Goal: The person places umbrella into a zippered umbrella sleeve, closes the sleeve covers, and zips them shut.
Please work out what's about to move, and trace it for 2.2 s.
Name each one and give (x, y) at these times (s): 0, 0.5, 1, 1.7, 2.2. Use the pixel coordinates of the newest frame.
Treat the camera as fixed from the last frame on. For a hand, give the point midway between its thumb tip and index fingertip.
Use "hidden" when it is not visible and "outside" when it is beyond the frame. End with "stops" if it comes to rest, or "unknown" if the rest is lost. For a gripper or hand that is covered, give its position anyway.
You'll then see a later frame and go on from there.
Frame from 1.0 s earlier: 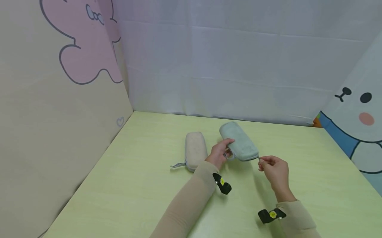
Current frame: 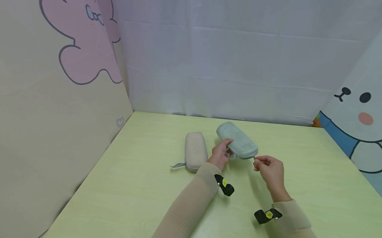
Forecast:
right hand: (255, 160) (253, 160) (248, 160) stops

